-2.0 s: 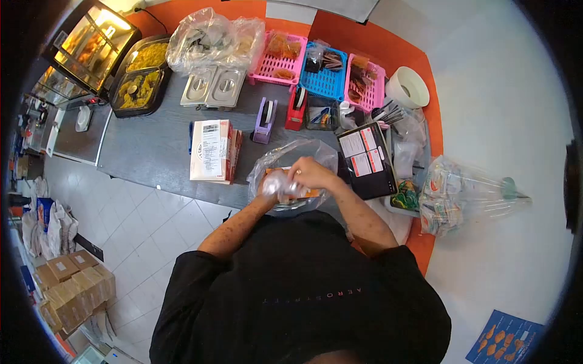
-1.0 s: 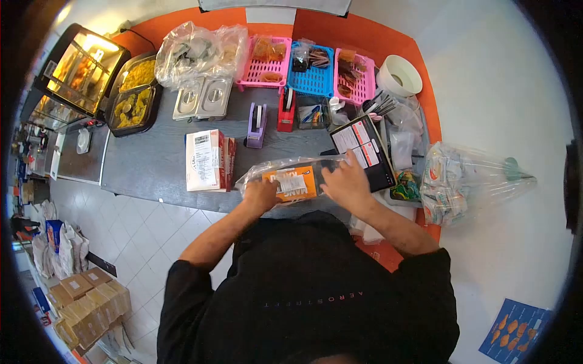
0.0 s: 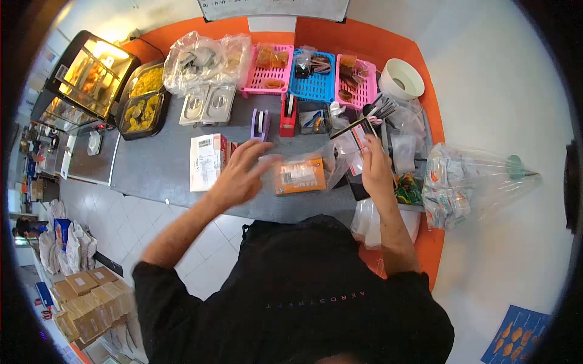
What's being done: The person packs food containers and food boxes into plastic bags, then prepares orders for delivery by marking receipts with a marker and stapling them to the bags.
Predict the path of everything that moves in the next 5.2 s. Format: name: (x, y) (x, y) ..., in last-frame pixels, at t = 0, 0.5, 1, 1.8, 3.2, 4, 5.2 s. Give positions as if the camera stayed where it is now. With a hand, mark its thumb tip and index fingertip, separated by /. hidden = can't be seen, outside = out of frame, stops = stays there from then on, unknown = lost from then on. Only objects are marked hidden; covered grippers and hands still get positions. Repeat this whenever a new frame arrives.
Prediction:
orange food box: (300, 176) (300, 176) (304, 157) (280, 170) (282, 181) (282, 181) (284, 186)
small clear plastic bag: (305, 170) (294, 157) (278, 152) (262, 159) (275, 174) (267, 180) (283, 178)
left hand: (260, 181)/(276, 153) (299, 175)/(293, 150) (282, 136)/(294, 127) (256, 154)/(263, 150) (276, 185)/(275, 178) (275, 184)/(278, 182) (281, 193)/(277, 177)
right hand: (358, 159)/(361, 144) (300, 172)/(303, 162) (304, 167)/(300, 147) (288, 156)/(279, 152) (283, 178)/(282, 176) (285, 183)/(286, 175) (293, 172)/(295, 169)

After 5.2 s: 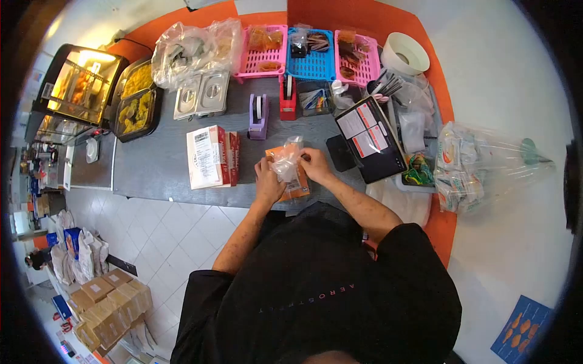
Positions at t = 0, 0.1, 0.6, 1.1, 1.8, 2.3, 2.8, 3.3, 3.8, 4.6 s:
small clear plastic bag: (287, 166) (281, 165) (274, 173) (274, 173) (274, 173) (284, 172) (294, 185) (288, 179) (283, 174) (283, 174)
left hand: (287, 181)/(281, 165) (289, 183)/(281, 163) (252, 246)/(246, 234) (247, 266)/(245, 267) (333, 234)/(330, 231) (291, 188)/(275, 154) (309, 196)/(317, 161) (304, 334)/(325, 328) (299, 352)/(317, 344) (158, 158)/(176, 139)
right hand: (297, 159)/(299, 155) (305, 161)/(307, 150) (338, 174)/(349, 158) (307, 228)/(321, 228) (357, 269)/(359, 271) (344, 230)/(346, 223) (314, 306)/(318, 305) outside outside (260, 138)/(259, 140)

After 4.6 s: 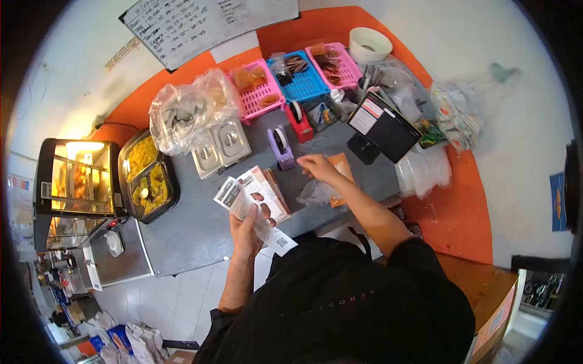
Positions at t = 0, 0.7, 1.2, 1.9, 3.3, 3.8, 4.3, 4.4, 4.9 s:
orange food box: (339, 177) (339, 177) (339, 177) (339, 177) (333, 185) (355, 198) (500, 307) (499, 339) hidden
small clear plastic bag: (323, 189) (323, 189) (323, 189) (323, 189) (329, 187) (353, 210) (497, 319) (498, 340) hidden
long white printed receipt: (255, 217) (272, 193) (309, 174) (298, 189) (343, 181) (365, 190) (506, 314) (502, 349) hidden
left hand: (236, 205)/(244, 183) (260, 182)/(277, 178) (303, 159)/(315, 160) (294, 186)/(308, 186) (332, 159)/(331, 158) (345, 174)/(343, 183) (435, 203)/(440, 215) (432, 211)/(437, 221) (443, 226)/(445, 228)
right hand: (300, 162)/(299, 165) (303, 126)/(303, 125) (316, 129)/(306, 131) (301, 126)/(302, 129) (352, 209)/(353, 212) (376, 208)/(379, 203) (497, 331)/(494, 333) (495, 360)/outside outside

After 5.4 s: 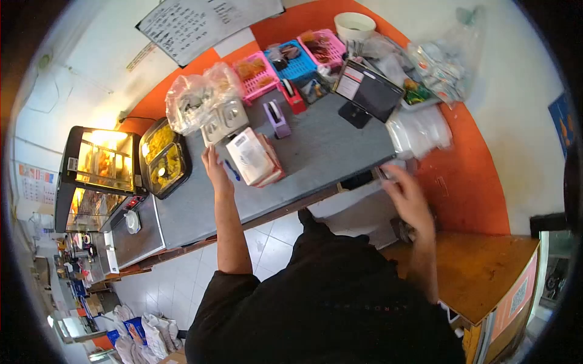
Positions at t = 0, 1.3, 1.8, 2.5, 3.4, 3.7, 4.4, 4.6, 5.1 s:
stack of white and red food boxes: (254, 157) (340, 136) stops
large clear plastic bag: hidden hidden hidden (431, 127) (441, 118) (486, 118) (320, 89) (236, 141) (185, 215)
left hand: (211, 147)/(212, 144) (307, 127)/(321, 128) (434, 156)/(435, 148) (425, 127)/(425, 120) (431, 134)/(429, 120) (454, 134)/(457, 119) (289, 129)/(267, 99) (236, 175)/(225, 155) (187, 234)/(195, 228)
right hand: (387, 184)/(387, 169) (373, 131)/(362, 139) (433, 134)/(432, 139) (428, 138)/(430, 135) (456, 110)/(453, 113) (518, 103)/(512, 100) (382, 70)/(368, 70) (249, 159)/(237, 116) (156, 196)/(157, 196)

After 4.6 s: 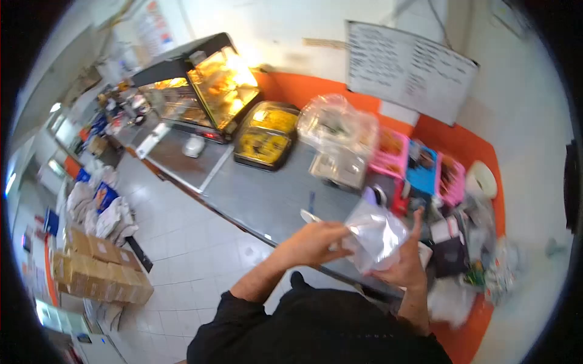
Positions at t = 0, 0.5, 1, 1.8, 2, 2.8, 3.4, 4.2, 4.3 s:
large clear plastic bag: (374, 236) (253, 218) (258, 210) (284, 218) (283, 195) (257, 148) (300, 257) (333, 229) (335, 232)
left hand: (348, 253)/(355, 232) (249, 231)/(258, 232) (255, 224)/(260, 224) (299, 238)/(298, 228) (227, 208)/(217, 219) (228, 204)/(228, 203) (248, 254)/(251, 251) (296, 221)/(303, 228) (297, 222)/(304, 230)
right hand: (375, 261)/(394, 222) (265, 191)/(262, 188) (286, 176)/(291, 177) (293, 230)/(293, 232) (371, 183)/(381, 183) (340, 203)/(338, 202) (369, 234)/(352, 241) (352, 237)/(355, 229) (336, 250)/(337, 236)

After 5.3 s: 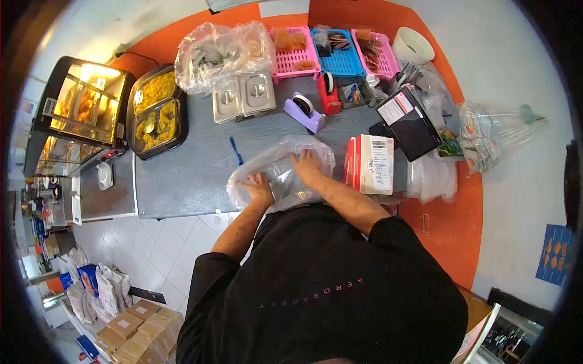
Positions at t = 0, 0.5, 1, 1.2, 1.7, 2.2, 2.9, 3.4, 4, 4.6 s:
stack of white and red food boxes: (370, 165) (373, 164) (351, 159) (285, 168) (267, 174) stops
large clear plastic bag: (281, 173) (281, 176) (281, 176) (281, 176) (281, 176) (250, 176) (264, 173) (279, 153) (299, 172) (301, 166)
left hand: (269, 196)/(263, 179) (349, 161)/(351, 160) (336, 125)/(352, 137) (278, 136)/(297, 149) (228, 168)/(219, 165) (177, 204)/(178, 196) (175, 196)/(172, 189) (196, 209)/(191, 203) (203, 203)/(196, 197) (229, 204)/(206, 197)
right hand: (303, 175)/(293, 154) (402, 147)/(394, 148) (380, 157)/(352, 153) (319, 168)/(292, 176) (339, 144)/(335, 146) (322, 101)/(319, 106) (377, 81)/(373, 68) (384, 87)/(382, 82) (382, 85)/(387, 78) (375, 90)/(379, 85)

